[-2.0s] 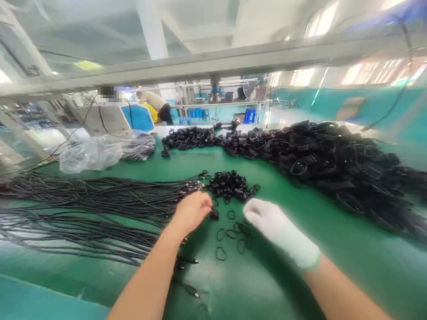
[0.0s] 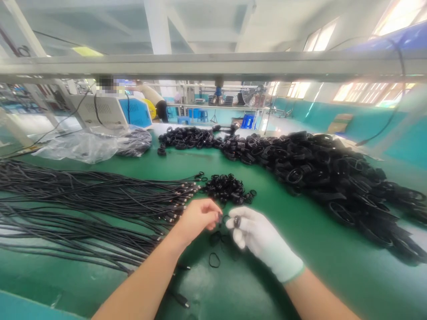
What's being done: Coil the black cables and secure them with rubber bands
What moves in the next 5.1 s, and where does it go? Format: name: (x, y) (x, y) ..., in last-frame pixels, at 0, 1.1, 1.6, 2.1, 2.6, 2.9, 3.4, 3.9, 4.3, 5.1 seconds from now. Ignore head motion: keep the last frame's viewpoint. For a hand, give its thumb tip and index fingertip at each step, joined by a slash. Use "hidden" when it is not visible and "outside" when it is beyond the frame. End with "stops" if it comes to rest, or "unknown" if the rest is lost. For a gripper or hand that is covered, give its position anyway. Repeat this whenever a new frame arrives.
tangled clump of black rubber bands: (220, 217) (214, 230) (211, 230) (217, 222) (222, 214) (217, 214) (227, 225) (223, 226) (231, 225) (232, 225)
left hand: (217, 215)/(221, 217) (220, 213)/(217, 215) (219, 211)/(219, 214) (210, 220)/(216, 220) (217, 209)/(217, 208) (215, 210)/(216, 208) (224, 219)/(226, 219) (217, 221)/(224, 219) (227, 225)/(229, 230) (227, 218)/(230, 223)
right hand: (235, 219)/(233, 216) (241, 227)/(239, 227) (241, 217)/(241, 222) (248, 211)/(251, 218) (236, 220)/(238, 227) (241, 229)/(241, 230) (235, 227)/(232, 230) (237, 223)/(241, 230) (238, 221)/(241, 231) (232, 222)/(234, 230)

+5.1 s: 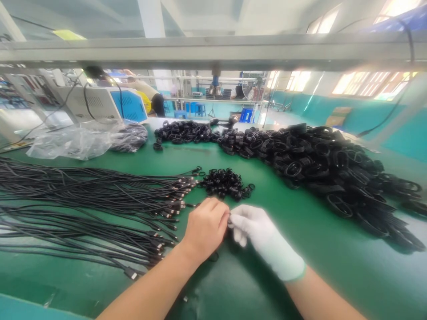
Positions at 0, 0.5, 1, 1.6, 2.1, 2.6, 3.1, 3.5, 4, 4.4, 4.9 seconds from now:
tangled clump of black rubber bands: (230, 220) (228, 219) (208, 205) (215, 208) (229, 217) hidden hidden hidden hidden hidden hidden
small clump of black rubber bands: hidden hidden hidden hidden hidden hidden hidden (226, 218) (225, 214) (224, 210) (215, 205)
left hand: (225, 213)/(228, 217) (222, 213)/(227, 219) (201, 208)/(203, 213) (215, 206)/(215, 210) (225, 213)/(228, 209) (198, 194)/(200, 198) (199, 204)/(205, 201) (220, 208)/(223, 211) (210, 201)/(211, 204) (225, 210)/(224, 214) (214, 205)/(217, 208)
right hand: (230, 216)/(232, 224) (233, 215)/(229, 224) (243, 212)/(243, 220) (232, 210)/(227, 202) (231, 213)/(229, 221) (238, 208)/(236, 214) (241, 212)/(234, 207) (229, 218)/(227, 220) (238, 216)/(230, 210) (231, 211)/(227, 209) (238, 209)/(232, 208)

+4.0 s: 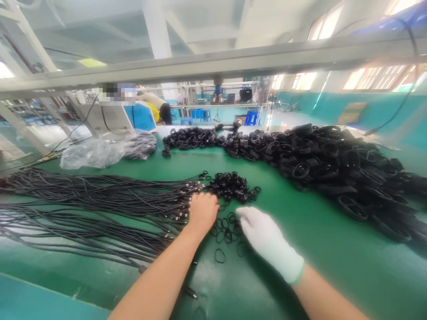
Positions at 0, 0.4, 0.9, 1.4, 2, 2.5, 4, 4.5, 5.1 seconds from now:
small clump of black rubber bands: (231, 216) (230, 212) (221, 207) (228, 210) (235, 212) hidden hidden hidden hidden
left hand: (217, 204)/(218, 206) (231, 212)/(230, 216) (221, 207)/(223, 210) (212, 213)/(212, 217) (233, 213)/(232, 216) (216, 204)/(216, 209) (243, 205)/(239, 205) (234, 217)/(233, 215) (230, 208)/(231, 211)
right hand: (245, 218)/(237, 212) (237, 213)/(234, 211) (244, 211)/(238, 210) (252, 219)/(241, 215) (244, 213)/(238, 208) (258, 208)/(253, 211) (246, 204)/(244, 206) (258, 200)/(256, 200) (268, 199)/(265, 199)

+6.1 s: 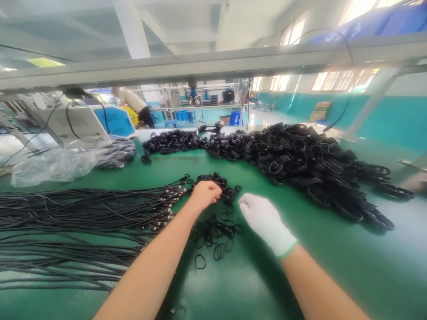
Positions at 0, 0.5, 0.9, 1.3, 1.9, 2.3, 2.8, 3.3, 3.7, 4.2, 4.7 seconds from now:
left hand: (219, 191)/(221, 193) (218, 195)/(218, 195) (208, 197)/(208, 197) (203, 192)/(203, 191) (223, 213)/(224, 215) (213, 203)/(212, 206) (211, 212)/(210, 214) (217, 211)/(221, 213) (215, 210)/(221, 210) (201, 199)/(202, 202) (217, 199)/(221, 202)
right hand: (245, 203)/(242, 208) (230, 198)/(230, 204) (227, 216)/(225, 211) (230, 210)/(227, 213) (227, 214)/(228, 220) (225, 206)/(225, 215) (226, 210)/(220, 204) (225, 207)/(224, 216) (225, 206)/(222, 215) (242, 198)/(241, 204) (245, 209)/(250, 218)

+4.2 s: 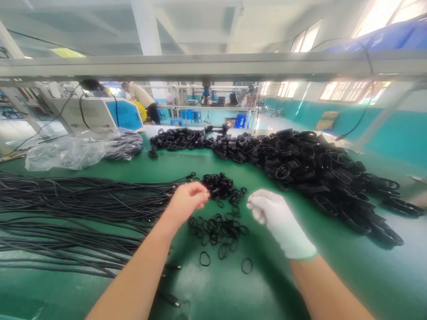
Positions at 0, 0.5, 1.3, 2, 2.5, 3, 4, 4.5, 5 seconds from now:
left hand: (210, 196)/(210, 200) (224, 199)/(227, 202) (222, 200)/(224, 205) (232, 197)/(234, 199) (232, 208)/(231, 207) (222, 208)/(228, 210) (222, 212)/(228, 216) (224, 210)/(229, 213) (210, 213)/(207, 220)
right hand: (251, 200)/(249, 205) (252, 211)/(257, 220) (245, 199)/(245, 206) (252, 203)/(255, 211) (236, 208)/(234, 210) (232, 210)/(231, 217) (232, 211)/(232, 220) (232, 209)/(232, 217) (248, 208)/(249, 215)

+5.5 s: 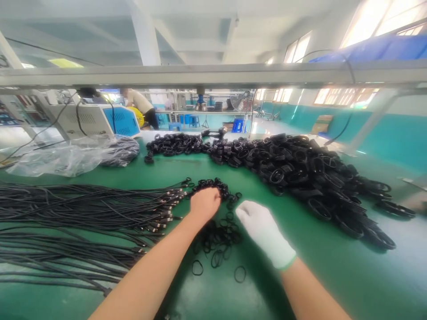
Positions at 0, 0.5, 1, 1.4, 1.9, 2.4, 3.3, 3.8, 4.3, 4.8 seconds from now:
small clump of black rubber bands: hidden (216, 214) (217, 216) (218, 218) (211, 217) (217, 220) (221, 224) (221, 224) (220, 224) (221, 220)
left hand: (220, 199)/(220, 202) (213, 209)/(214, 212) (216, 217)/(216, 219) (218, 219)/(216, 224) (209, 216)/(208, 220) (216, 220)/(216, 225) (214, 221)/(220, 226) (215, 219)/(220, 226) (216, 219)/(220, 224) (218, 213)/(220, 217)
right hand: (241, 210)/(242, 218) (223, 214)/(222, 214) (221, 217)/(222, 216) (219, 220)/(219, 213) (231, 225)/(226, 219) (220, 221)/(220, 225) (221, 216)/(221, 228) (222, 216)/(223, 225) (222, 216)/(223, 226) (227, 212)/(224, 223)

